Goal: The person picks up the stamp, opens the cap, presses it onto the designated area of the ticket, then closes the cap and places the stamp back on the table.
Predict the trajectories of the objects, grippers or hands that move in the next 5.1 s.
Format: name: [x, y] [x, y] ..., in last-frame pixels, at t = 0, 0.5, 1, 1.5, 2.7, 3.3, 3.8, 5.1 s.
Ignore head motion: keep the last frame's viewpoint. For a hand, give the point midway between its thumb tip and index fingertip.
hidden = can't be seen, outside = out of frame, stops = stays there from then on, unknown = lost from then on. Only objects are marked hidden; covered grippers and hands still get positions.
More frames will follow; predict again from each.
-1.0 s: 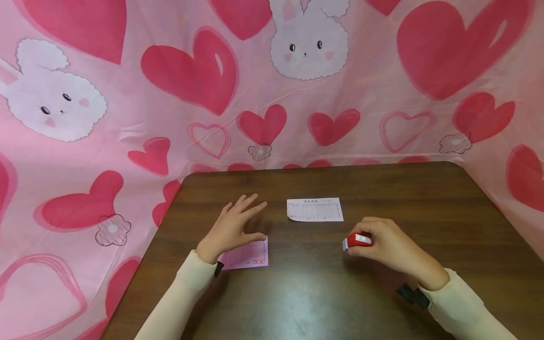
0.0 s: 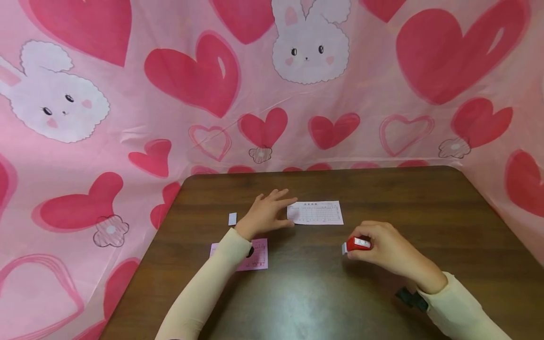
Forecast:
red and white stamp: [356, 245] [356, 245] [356, 245] [356, 245] [354, 245] [352, 248] [352, 253] [347, 271]
white paper ticket: [315, 212] [315, 212] [315, 213] [315, 212] [316, 235] [321, 253] [321, 265] [321, 265]
left hand: [295, 213] [304, 219] [300, 221] [299, 221] [300, 246] [301, 265] [301, 280] [302, 280]
right hand: [350, 253] [349, 254] [349, 253] [349, 253] [347, 254] [343, 258] [343, 262] [340, 281]

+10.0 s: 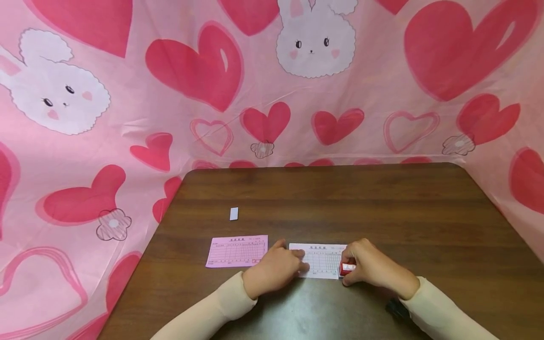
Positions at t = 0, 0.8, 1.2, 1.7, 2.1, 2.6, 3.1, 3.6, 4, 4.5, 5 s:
left hand: [301, 277] [301, 277] [301, 278] [302, 277] [301, 277] [304, 275] [301, 244] [278, 221] [260, 209] [247, 206] [241, 209]

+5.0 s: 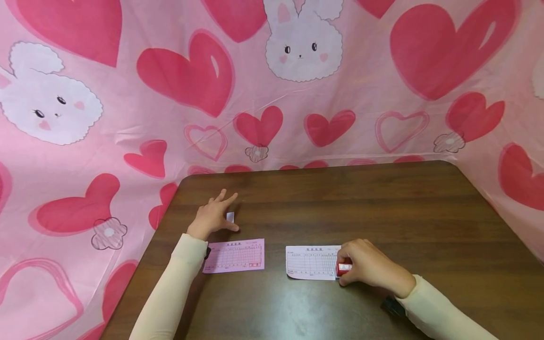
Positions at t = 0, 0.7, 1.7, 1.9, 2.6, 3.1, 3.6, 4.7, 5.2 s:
red and white stamp: [343, 270] [344, 269] [344, 270] [345, 269] [343, 268] [346, 265] [352, 256] [351, 231] [349, 225]
small white stamp cap: [230, 218] [230, 219] [231, 223] [231, 224] [231, 222] [231, 222] [232, 215] [244, 196] [260, 193]
left hand: [236, 213] [236, 222] [234, 228] [234, 228] [234, 227] [233, 226] [235, 220] [246, 204] [263, 200]
right hand: [341, 283] [342, 282] [341, 283] [341, 282] [338, 282] [341, 275] [345, 266] [346, 239] [346, 230]

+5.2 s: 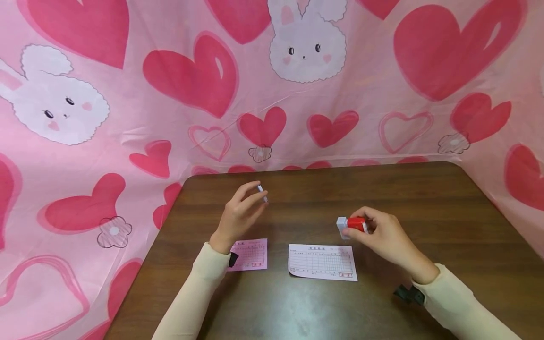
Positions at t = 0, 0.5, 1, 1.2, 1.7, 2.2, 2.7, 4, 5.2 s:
red and white stamp: [352, 226] [349, 216] [337, 211] [336, 209] [337, 208] [338, 209] [337, 212] [339, 218] hidden
small white stamp cap: [263, 194] [280, 193] [297, 198] [302, 202] [313, 209] [319, 214] [320, 218] [326, 224] hidden
left hand: [266, 200] [280, 194] [299, 201] [304, 204] [315, 212] [320, 216] [322, 219] [327, 226] unknown
right hand: [349, 231] [345, 220] [332, 214] [332, 212] [334, 211] [333, 212] [333, 216] [333, 222] unknown

